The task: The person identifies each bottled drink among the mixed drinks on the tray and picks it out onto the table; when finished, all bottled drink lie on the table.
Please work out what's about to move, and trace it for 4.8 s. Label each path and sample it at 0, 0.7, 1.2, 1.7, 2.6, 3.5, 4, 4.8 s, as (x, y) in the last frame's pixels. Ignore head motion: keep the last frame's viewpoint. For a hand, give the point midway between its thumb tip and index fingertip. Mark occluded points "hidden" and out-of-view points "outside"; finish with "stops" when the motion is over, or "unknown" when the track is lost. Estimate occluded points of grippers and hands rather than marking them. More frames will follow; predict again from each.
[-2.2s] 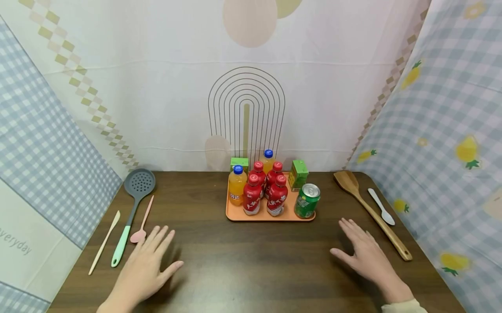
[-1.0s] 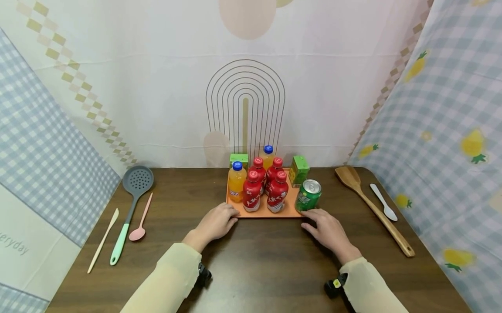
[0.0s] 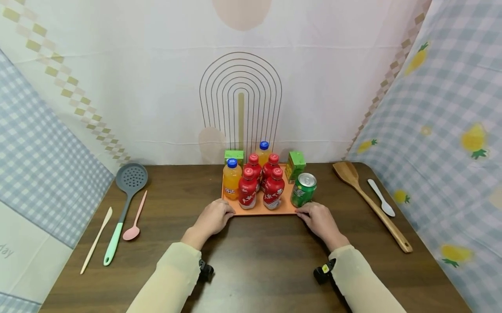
orange rectangular tray: (266, 195) (253, 193) stops
red drink bottle: (248, 190) (248, 190) (248, 190) (248, 190) (248, 190) (237, 189) stops
left hand: (236, 215) (224, 215) (220, 215) (220, 215) (221, 193) (237, 170) (237, 171) (235, 176)
right hand: (297, 213) (286, 212) (283, 212) (290, 211) stops

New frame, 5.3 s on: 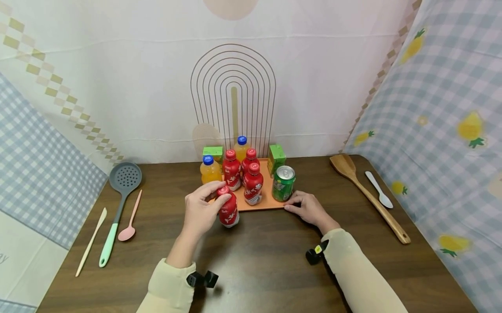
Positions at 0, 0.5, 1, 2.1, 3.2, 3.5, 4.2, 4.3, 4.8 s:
left hand: (230, 189) (232, 193) (233, 194) (233, 194) (211, 197) (216, 210) stops

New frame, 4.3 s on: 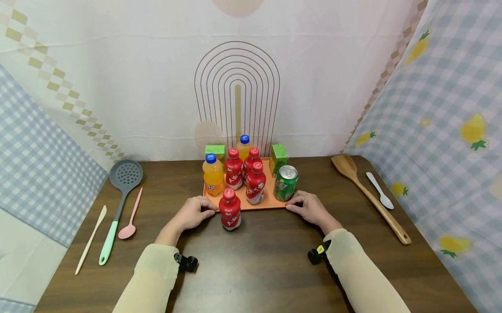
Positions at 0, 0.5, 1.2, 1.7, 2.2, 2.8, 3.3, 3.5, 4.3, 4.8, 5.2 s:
red drink bottle: (256, 183) (256, 183) (256, 183) (256, 183) (254, 185) (254, 185) (256, 186) (260, 190) (261, 209) (254, 213) (253, 212)
right hand: (288, 206) (288, 206) (278, 202) (260, 167) (255, 167) (255, 167) (259, 169) (263, 173) (264, 194) (255, 200) (253, 199)

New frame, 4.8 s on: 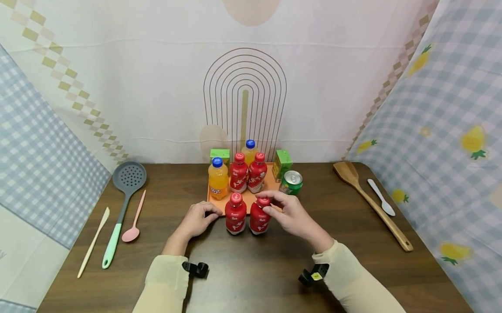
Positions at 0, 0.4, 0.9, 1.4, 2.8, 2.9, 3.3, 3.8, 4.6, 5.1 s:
orange soda bottle with blue cap: (218, 178) (218, 178) (218, 178) (218, 178) (218, 178) (218, 178) (218, 178) (219, 180) (223, 184) (229, 189)
right hand: (262, 203) (260, 202) (260, 201) (262, 200) (246, 172) (239, 170) (223, 162) (217, 166) (221, 169) (229, 173)

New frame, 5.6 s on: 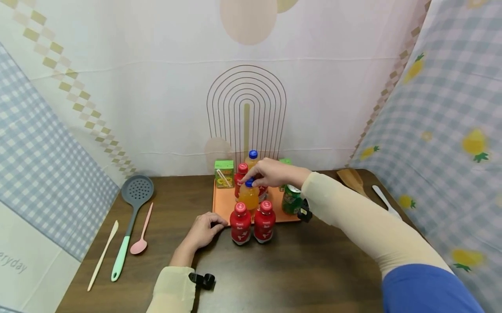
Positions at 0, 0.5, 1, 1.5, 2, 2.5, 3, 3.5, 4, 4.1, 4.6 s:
orange soda bottle with blue cap: (249, 197) (259, 196) (269, 196) (275, 197) (276, 196) (276, 198) (286, 199) (297, 217) (295, 221) stops
right hand: (248, 184) (263, 183) (271, 183) (276, 182) (275, 183) (276, 183) (289, 185) (300, 200) (297, 204) stops

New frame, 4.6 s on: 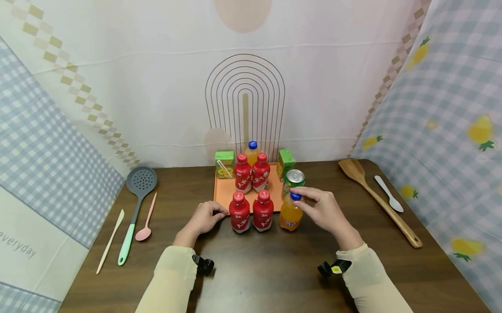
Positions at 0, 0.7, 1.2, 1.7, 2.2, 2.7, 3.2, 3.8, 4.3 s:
right hand: (294, 197) (292, 196) (291, 196) (291, 196) (287, 198) (288, 197) (288, 198) (290, 188) (278, 162)

